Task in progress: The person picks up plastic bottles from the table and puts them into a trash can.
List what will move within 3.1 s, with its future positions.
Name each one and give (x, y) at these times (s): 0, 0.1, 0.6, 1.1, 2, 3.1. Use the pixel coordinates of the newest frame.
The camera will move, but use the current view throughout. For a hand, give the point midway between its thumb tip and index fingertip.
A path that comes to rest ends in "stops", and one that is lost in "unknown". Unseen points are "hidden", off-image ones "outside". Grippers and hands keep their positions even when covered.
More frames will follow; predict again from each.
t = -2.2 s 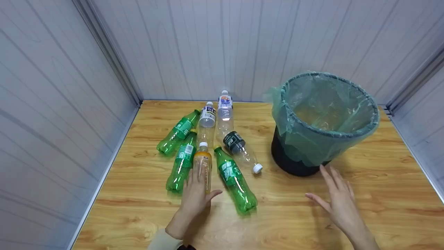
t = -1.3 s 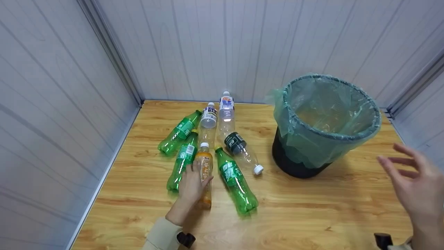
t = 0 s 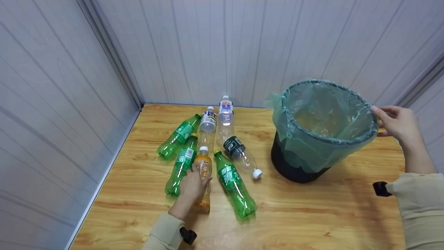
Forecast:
orange-label bottle with white cap: (203, 178) (203, 178) (203, 179) (202, 180) (207, 169) (239, 129)
left hand: (200, 169) (200, 170) (200, 172) (199, 175) (202, 161) (233, 123)

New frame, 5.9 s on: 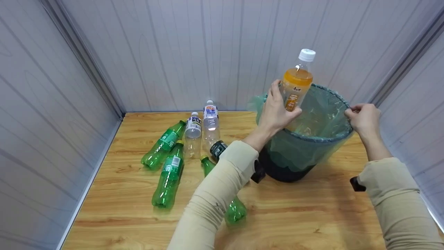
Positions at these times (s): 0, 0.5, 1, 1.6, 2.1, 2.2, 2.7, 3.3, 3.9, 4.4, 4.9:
orange-label bottle with white cap: (295, 90) (299, 134) stops
green soda bottle with yellow cap: (232, 206) (232, 206) (232, 206) (232, 206) (232, 206) (232, 206) (232, 206) (232, 206) (217, 198) (216, 199) (212, 197)
left hand: (288, 92) (283, 95) (279, 97) (258, 108) (231, 126) (227, 130) (213, 146) (209, 164) (212, 173) (211, 174) (208, 169)

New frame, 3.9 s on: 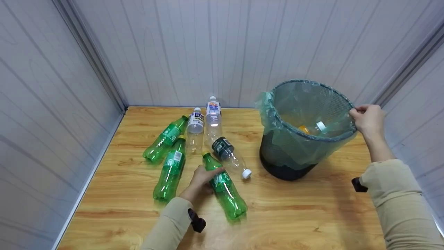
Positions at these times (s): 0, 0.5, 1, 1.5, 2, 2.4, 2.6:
green soda bottle with yellow cap: (225, 186) (224, 187) (221, 184) (219, 176) (223, 168) hidden hidden
left hand: (214, 168) (212, 169) (209, 164) (206, 157) (208, 145) (211, 135) (215, 133)

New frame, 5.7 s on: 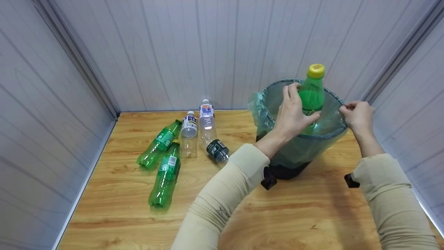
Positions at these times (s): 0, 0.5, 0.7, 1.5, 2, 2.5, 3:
green soda bottle with yellow cap: (312, 101) (316, 110) (315, 115) (316, 132) stops
left hand: (308, 97) (311, 110) (310, 115) (308, 112) (298, 110) (273, 106) (235, 114)

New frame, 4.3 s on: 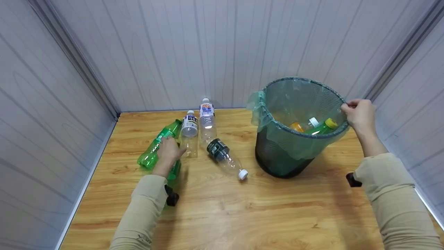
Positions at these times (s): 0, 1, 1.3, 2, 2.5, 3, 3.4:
green soda bottle with yellow cap: (173, 172) (172, 174) (171, 173) (169, 171) (168, 165) (176, 155) (185, 146)
left hand: (176, 144) (171, 158) (172, 160) (171, 160) (167, 150) (173, 138) (183, 130)

